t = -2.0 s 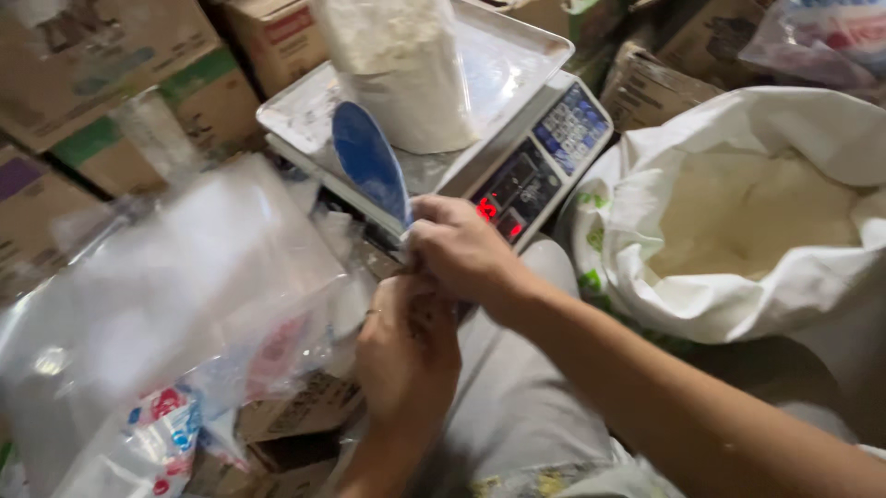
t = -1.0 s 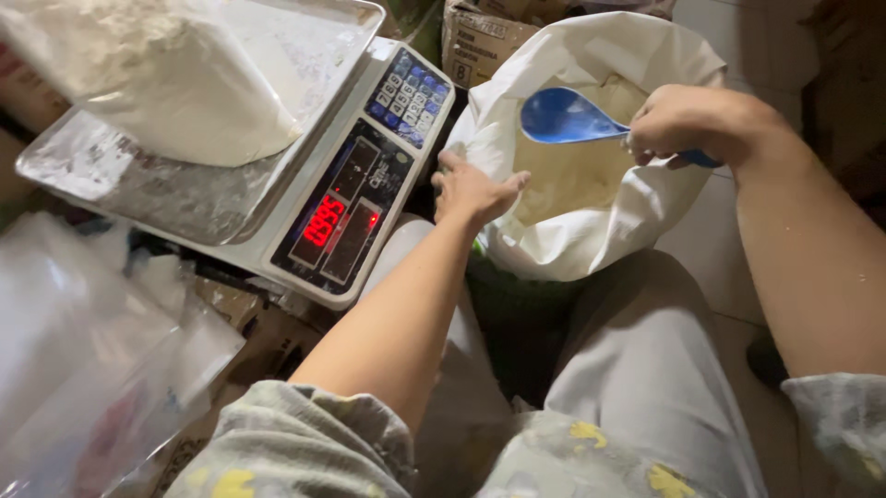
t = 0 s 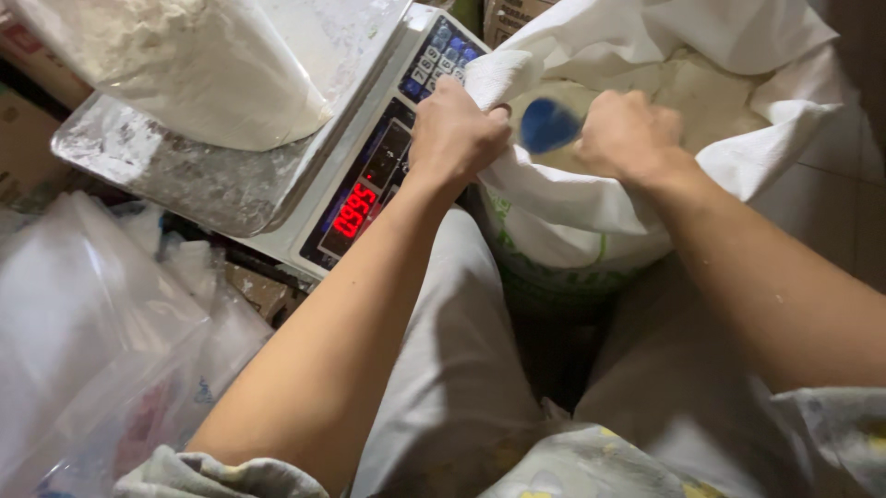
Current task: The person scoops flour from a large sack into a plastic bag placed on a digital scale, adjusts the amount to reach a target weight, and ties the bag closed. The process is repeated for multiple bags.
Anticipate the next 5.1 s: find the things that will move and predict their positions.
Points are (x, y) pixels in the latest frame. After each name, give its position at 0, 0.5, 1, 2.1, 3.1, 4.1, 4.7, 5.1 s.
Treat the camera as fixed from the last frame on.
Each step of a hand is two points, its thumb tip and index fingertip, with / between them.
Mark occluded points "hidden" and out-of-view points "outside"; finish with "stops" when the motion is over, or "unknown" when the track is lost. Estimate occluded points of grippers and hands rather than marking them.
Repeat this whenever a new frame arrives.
blue plastic scoop: (551, 127) (543, 147) (543, 156) outside outside (325, 91) (387, 156) (159, 252)
clear plastic bag of flour: (205, 69) (205, 69) (205, 69) (205, 69) (184, 15) (139, 34) stops
left hand: (504, 109)/(457, 99) (472, 73)/(437, 102) (467, 99)/(448, 126) outside outside (87, 136)/(119, 133) (173, 183)/(192, 179) (18, 246)/(33, 242)
right hand: (586, 143)/(596, 137) (558, 167)/(579, 151) (571, 165)/(576, 158) outside/(731, 6) outside (446, 146)/(425, 141) (471, 203)/(458, 192) (253, 272)/(255, 260)

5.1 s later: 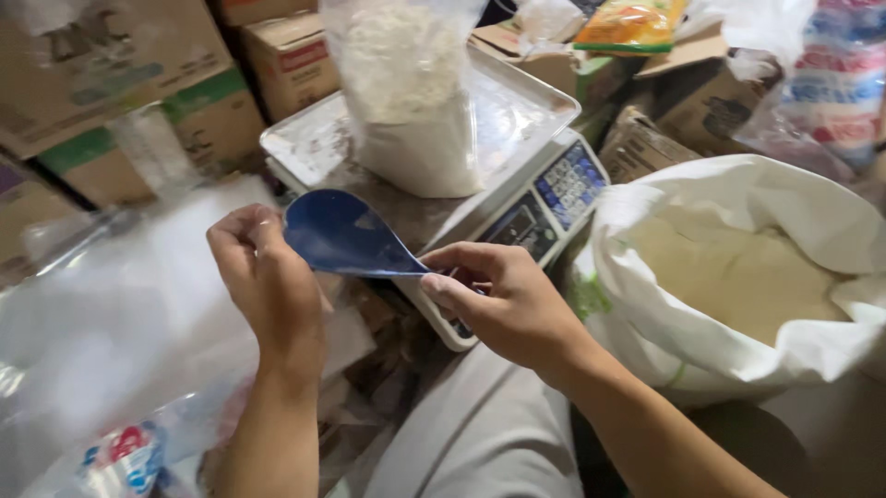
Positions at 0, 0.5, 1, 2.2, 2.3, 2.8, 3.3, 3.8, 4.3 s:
blue plastic scoop: (357, 243) (208, 236) (192, 253) hidden hidden (205, 232) stops
clear plastic bag of flour: (408, 100) (408, 100) (408, 100) (424, 91) (427, 85) (425, 75) (418, 77) (434, 111) (431, 122)
left hand: (262, 207)/(265, 207) (148, 257)/(124, 255) (163, 259)/(141, 256) outside outside outside outside (444, 42)/outside outside/(428, 38)
right hand: (427, 281)/(418, 272) (249, 267)/(263, 259) (241, 318)/(238, 276) outside outside outside outside (455, 82)/(500, 2) (423, 73)/(416, 7)

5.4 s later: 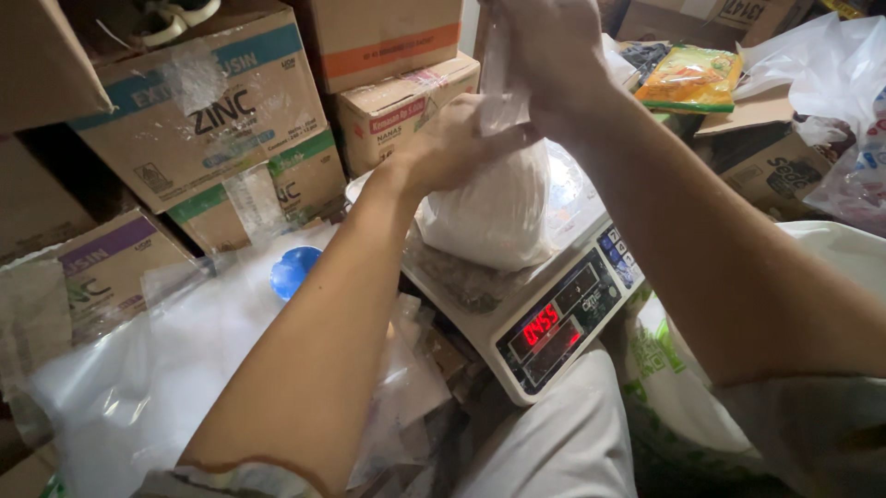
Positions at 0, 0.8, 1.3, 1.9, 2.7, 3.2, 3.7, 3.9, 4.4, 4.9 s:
clear plastic bag of flour: (491, 196) (486, 193) (490, 193) (496, 191) (488, 202) (488, 200) (493, 197) (484, 192) (486, 175) (566, 178)
left hand: (535, 131)/(519, 125) (524, 27)/(520, 83) (557, 81)/(531, 43) (520, 106)/(527, 121) (517, 113)/(526, 128) (544, 117)/(518, 154) (503, 153)/(506, 142) (493, 153)/(502, 133) (495, 101)/(513, 112) (633, 35)/(632, 48)
right hand: outside/(500, 10) (522, 139)/(521, 77) (508, 97)/(483, 112) (522, 63)/(539, 119) (539, 105)/(503, 61) (565, 118)/(572, 105) (579, 147)/(604, 150) (585, 150)/(587, 149) (581, 134)/(556, 141) (633, 114)/(583, 98)

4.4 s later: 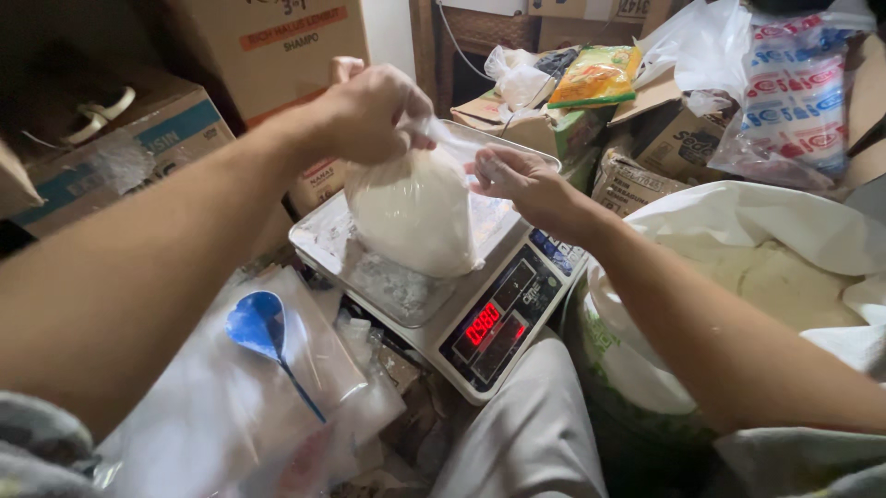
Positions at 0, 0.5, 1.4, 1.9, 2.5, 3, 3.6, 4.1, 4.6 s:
clear plastic bag of flour: (413, 208) (481, 197) (553, 174) (557, 276) (566, 349) (556, 348) (536, 369) (534, 365) (544, 359)
left hand: (402, 142)/(421, 148) (503, 65)/(510, 74) (570, 34)/(577, 20) (576, 200)/(574, 184) (568, 286)/(571, 275) (555, 317)/(557, 272) (522, 277)/(498, 266) (515, 284)/(493, 274) (530, 303)/(516, 278)
right hand: (489, 155)/(472, 165) (522, 130)/(478, 124) (576, 70)/(563, 104) (607, 165)/(584, 180) (585, 242)/(570, 268) (551, 292)/(550, 251) (543, 285)/(600, 266) (549, 302)/(571, 262) (558, 304)/(562, 245)

